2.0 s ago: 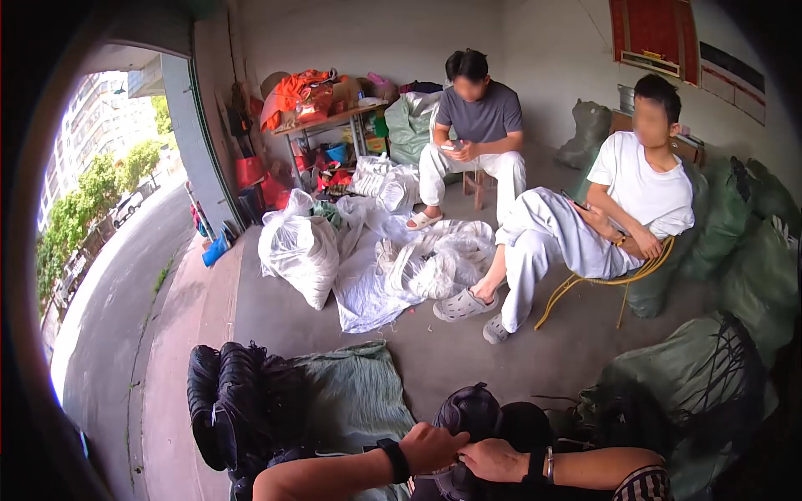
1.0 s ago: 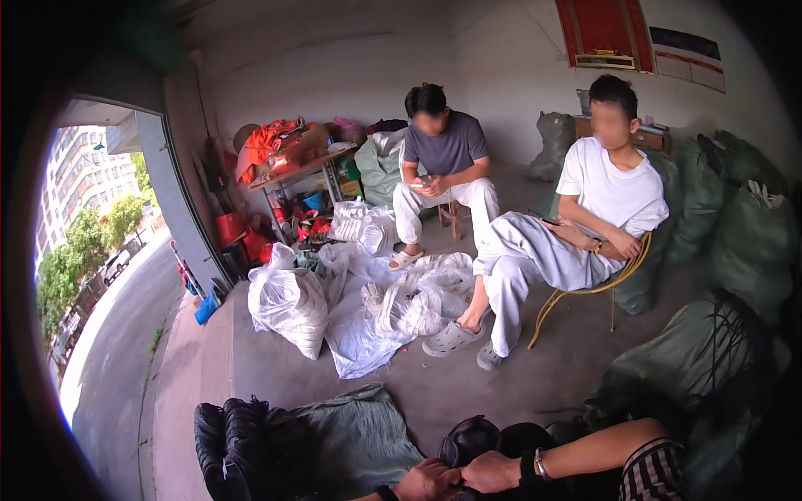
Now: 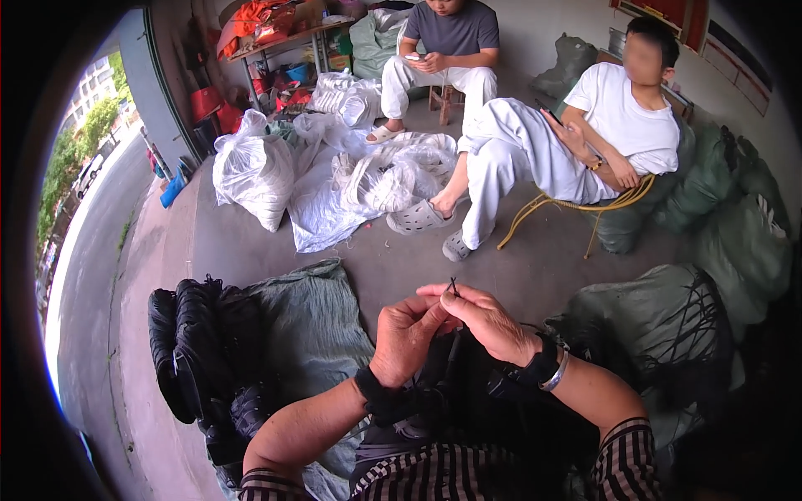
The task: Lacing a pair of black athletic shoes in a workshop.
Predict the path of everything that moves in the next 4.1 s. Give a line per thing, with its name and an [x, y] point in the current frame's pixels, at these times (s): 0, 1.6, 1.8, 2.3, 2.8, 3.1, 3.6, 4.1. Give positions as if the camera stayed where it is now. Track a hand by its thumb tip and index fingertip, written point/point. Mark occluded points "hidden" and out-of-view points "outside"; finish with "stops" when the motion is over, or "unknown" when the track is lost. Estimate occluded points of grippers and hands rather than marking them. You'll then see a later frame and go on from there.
black athletic shoe: [432, 388] [432, 388] [432, 388] [432, 388] [432, 388] [432, 388] [419, 368] [420, 369]
dark shoelace: [451, 313] [502, 361] [463, 392] [427, 396] [437, 394] [446, 381] [442, 392] [446, 391]
left hand: [445, 303]/[454, 304] [471, 366]/[473, 374] [471, 370]/[472, 376] [388, 426]/[378, 415] [384, 443]/[389, 429] [409, 429]/[423, 416] [399, 409]/[399, 400] [385, 392]/[389, 383]
right hand: [448, 291]/[425, 296] [677, 197]/[670, 200] [509, 322]/[503, 338] [472, 385]/[478, 389] [486, 416]/[489, 425] [485, 373]/[487, 384] [458, 399]/[466, 403] [461, 399]/[464, 408]

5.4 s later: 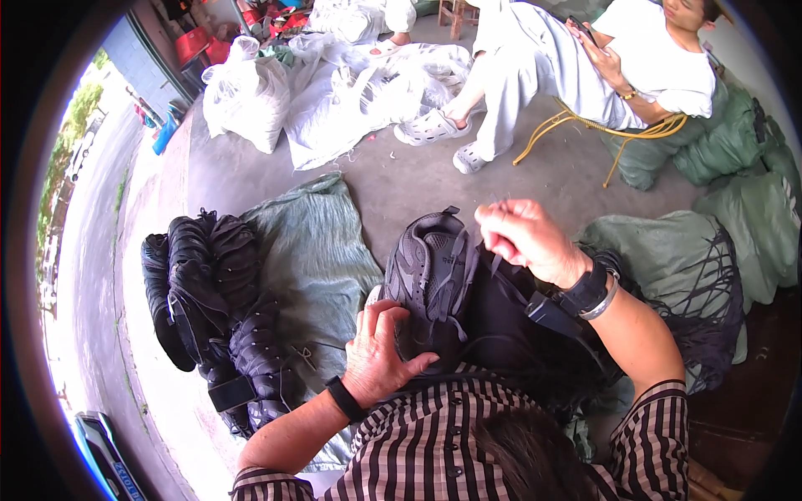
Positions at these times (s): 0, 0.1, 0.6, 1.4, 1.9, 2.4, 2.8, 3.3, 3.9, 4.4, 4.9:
dark shoelace: [461, 278] [450, 270] [485, 225] [517, 326] [427, 302] [420, 316] [427, 316] [424, 318] [422, 316] [435, 310] [430, 316]
left hand: [430, 358]/[403, 314] [431, 359]/[404, 313] [430, 359]/[407, 311] [444, 328]/[443, 322] [174, 227]/[178, 238] [177, 285]/[192, 287] [385, 275]/[394, 291] [349, 293]/[355, 302] [377, 301]/[393, 309] [408, 302]/[423, 310] [399, 308]/[402, 311]
right hand: [479, 210]/[490, 242] [464, 228]/[482, 258] [515, 133]/[524, 175] [616, 302]/[645, 293] [692, 322]/[688, 318] [615, 295]/[610, 296] [472, 311]/[477, 312] [466, 321]/[474, 321] [463, 320]/[465, 310] [462, 287]/[462, 289] [478, 283]/[465, 281]

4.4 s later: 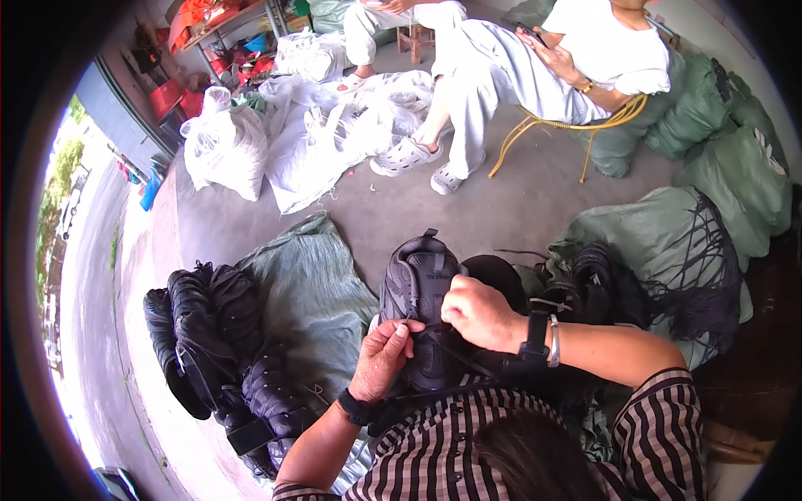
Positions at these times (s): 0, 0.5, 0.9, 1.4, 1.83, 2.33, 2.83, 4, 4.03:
dark shoelace: [427, 329] [423, 335] [429, 337] [419, 322] [409, 330] [411, 331] [432, 332] [415, 328] [418, 328]
left hand: [401, 326]/[417, 332] [394, 333]/[398, 336] [409, 333]/[407, 340] [409, 331]/[397, 332] [410, 333]/[410, 295] [407, 335]/[400, 320] [455, 325]/[469, 292] [271, 302]/[276, 302] [309, 312]/[313, 313]
right hand: [448, 304]/[450, 306] [462, 298]/[450, 298] [437, 303]/[435, 311] [429, 302]/[425, 311] [416, 323]/[419, 329] [413, 325]/[414, 323] [442, 315]/[430, 315] [608, 258]/[604, 252] [587, 256]/[582, 249]

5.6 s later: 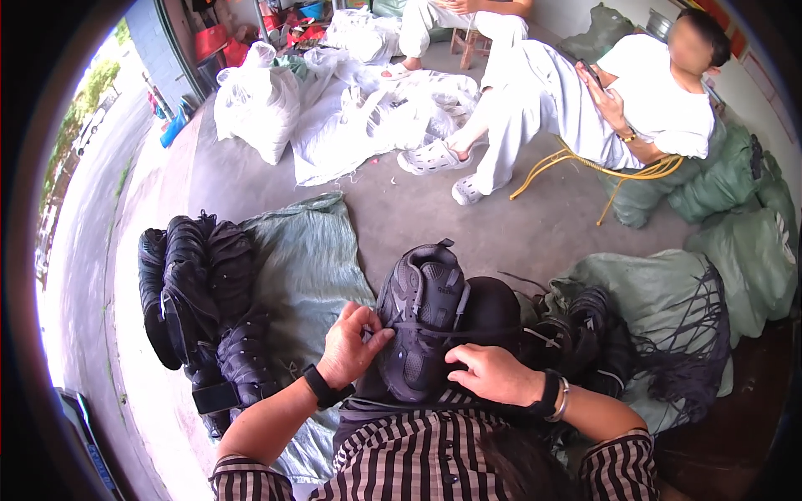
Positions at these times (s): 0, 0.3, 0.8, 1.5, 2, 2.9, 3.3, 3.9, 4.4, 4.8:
black athletic shoe: [421, 323] [418, 322] [418, 322] [418, 322] [418, 322] [424, 320] [416, 319] [413, 297] [428, 307] [441, 298]
dark shoelace: [424, 334] [421, 337] [388, 320] [411, 333] [422, 338] [425, 339] [420, 335] [426, 334] [431, 332] hidden
left hand: [387, 328]/[372, 327] [366, 288]/[360, 285] [266, 254]/[266, 255] [310, 295]/[309, 278] [389, 329]/[391, 340] [403, 324]/[392, 326] [407, 322]/[396, 322] [391, 319]/[387, 322] [404, 330]/[397, 326] [422, 316]/[435, 294]
right hand: [452, 374]/[454, 363] [464, 356]/[468, 347] [469, 327]/[467, 324] [519, 307]/[516, 284] [458, 334]/[463, 334] [452, 339]/[456, 336] [448, 335]/[449, 331] [445, 334]/[447, 330] [454, 339]/[452, 331] [466, 333]/[464, 327]

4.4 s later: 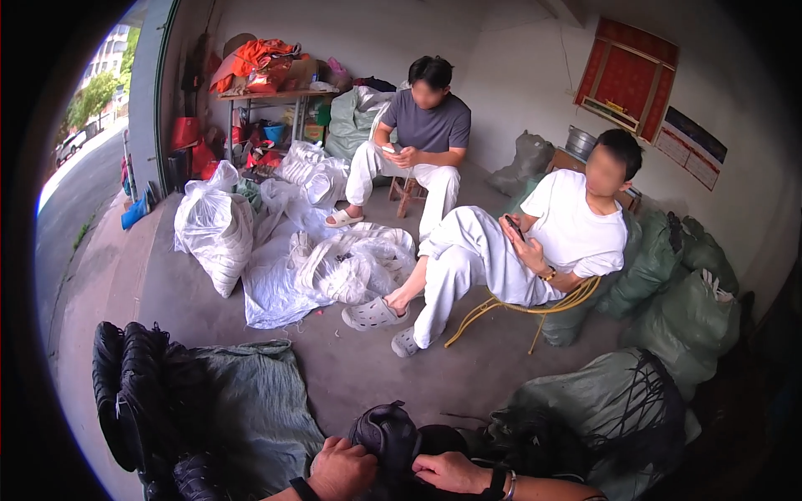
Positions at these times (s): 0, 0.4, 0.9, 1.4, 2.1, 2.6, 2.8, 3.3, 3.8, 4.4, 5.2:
black athletic shoe: [388, 451] [400, 443] [400, 437] hidden hidden [386, 425] [409, 436] [394, 454] [394, 454] [392, 461] [389, 463]
dark shoelace: [395, 471] hidden hidden hidden hidden hidden hidden [460, 475] [370, 469] [390, 477] [391, 468]
left hand: [372, 471]/[364, 468] [388, 459]/[398, 442] [379, 461]/[384, 453] [362, 435]/[367, 438] [338, 423]/[345, 421] [367, 437]/[372, 436] [380, 467]/[393, 449] [347, 414]/[357, 419] [123, 383]/[132, 380] [384, 481]/[378, 466] [370, 457]/[370, 450]
right hand: [416, 474]/[413, 468] [428, 468]/[425, 464] [425, 467]/[427, 463] [371, 453]/[376, 446] [350, 444]/[353, 448] [388, 466]/[380, 485] outside [583, 489]/outside [620, 426]/[611, 430] [425, 466]/[432, 474] [476, 415]/[467, 419]

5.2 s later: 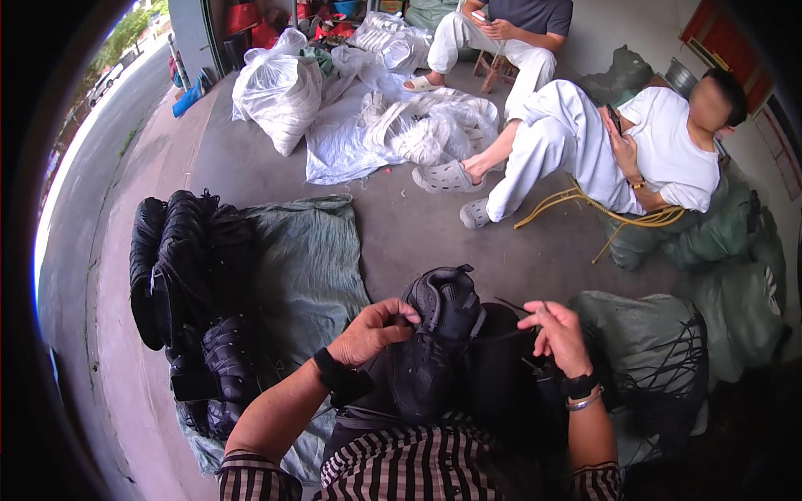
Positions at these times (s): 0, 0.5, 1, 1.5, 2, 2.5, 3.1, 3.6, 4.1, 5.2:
dark shoelace: [434, 349] [442, 359] [449, 360] [435, 349] [429, 358] [433, 357] [406, 329] [410, 343] [413, 340] [433, 355]
left hand: [414, 332]/[415, 323] [423, 365]/[421, 348] [434, 356]/[415, 347] [408, 349]/[396, 334] [406, 353]/[395, 342] [406, 331]/[404, 321] [316, 265]/[308, 256] [335, 301]/[336, 298] [315, 287]/[319, 283] [403, 345]/[403, 354]
right hand: [541, 308]/[528, 309] [494, 346]/[483, 348] [482, 340]/[481, 348] [537, 322]/[527, 325] [447, 370]/[456, 365] [455, 377]/[454, 375] [470, 364]/[472, 357] [477, 362]/[476, 355] [484, 346]/[480, 339] [467, 355]/[473, 354]

